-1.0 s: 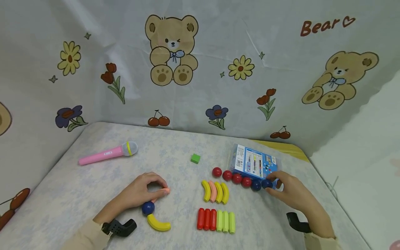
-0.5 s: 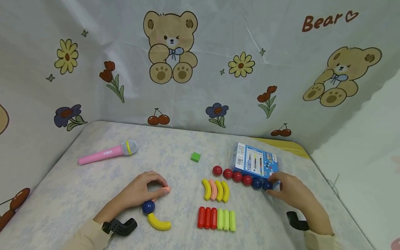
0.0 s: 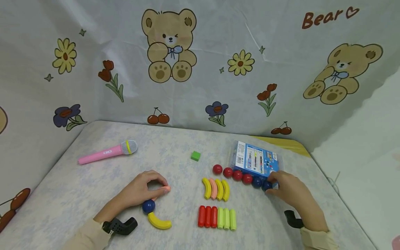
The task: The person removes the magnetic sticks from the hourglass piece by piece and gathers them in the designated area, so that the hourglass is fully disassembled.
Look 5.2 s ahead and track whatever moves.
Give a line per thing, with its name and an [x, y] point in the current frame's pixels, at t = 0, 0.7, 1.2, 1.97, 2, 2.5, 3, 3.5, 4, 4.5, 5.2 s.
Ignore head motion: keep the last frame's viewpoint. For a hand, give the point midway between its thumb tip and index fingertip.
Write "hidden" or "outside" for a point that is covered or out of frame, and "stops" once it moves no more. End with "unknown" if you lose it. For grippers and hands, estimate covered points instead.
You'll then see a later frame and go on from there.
yellow curved magnetic stick: [159, 223] [159, 223] [166, 214] [170, 207] [171, 207] [170, 201] [176, 204] [180, 201] [183, 200] [189, 197] [206, 188]
pink curved magnetic stick: [160, 192] [160, 192] [158, 186] [157, 183] [157, 183] [156, 178] [162, 182] [169, 179] [175, 177] stops
dark blue magnetic ball: [149, 206] [149, 206] [151, 203] [155, 201] [155, 200] [156, 197] [163, 198] [166, 194] [167, 190] stops
left hand: [170, 189] [170, 189] [169, 181] [168, 179] [167, 179] [163, 175] [171, 184] [172, 195] [173, 191] stops
right hand: [270, 190] [270, 189] [255, 183] [210, 194] [209, 195] [180, 203] [182, 205] [184, 202] [187, 200] [185, 206] [202, 191]

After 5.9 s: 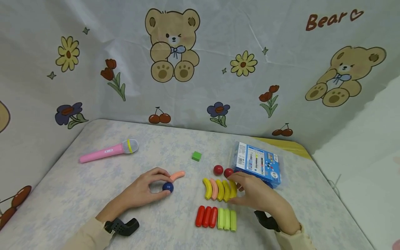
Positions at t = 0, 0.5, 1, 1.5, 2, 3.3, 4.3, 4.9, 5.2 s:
pink curved magnetic stick: [177, 175] [177, 175] [179, 174] [183, 181] [182, 191] [182, 195] [185, 192] stops
right hand: [230, 193] [232, 195] [230, 195] [231, 191] [214, 191] [183, 202] [185, 199] [186, 191] [187, 192]

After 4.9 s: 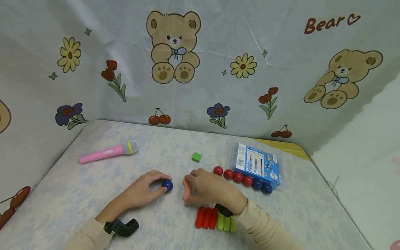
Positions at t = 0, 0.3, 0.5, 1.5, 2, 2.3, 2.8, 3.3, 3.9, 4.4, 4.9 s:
pink curved magnetic stick: [187, 190] [187, 191] [190, 191] [234, 192] [241, 193] stops
dark blue magnetic ball: [167, 185] [167, 186] [167, 185] [168, 185] [169, 186] [168, 185] [169, 186] [172, 188] [181, 186] [187, 195] [187, 198]
right hand: [187, 192] [187, 193] [190, 193] [233, 196] [239, 199] [238, 199] [237, 195] [208, 192] [183, 191] [188, 195] [188, 199]

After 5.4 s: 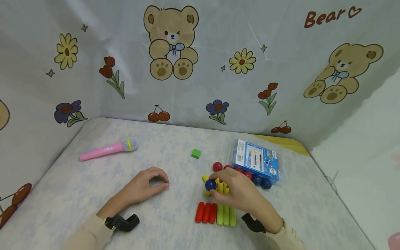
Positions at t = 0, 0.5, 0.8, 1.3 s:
dark blue magnetic ball: [211, 185] [245, 187] [265, 185] [279, 187]
right hand: [213, 188] [248, 189] [268, 187] [283, 189]

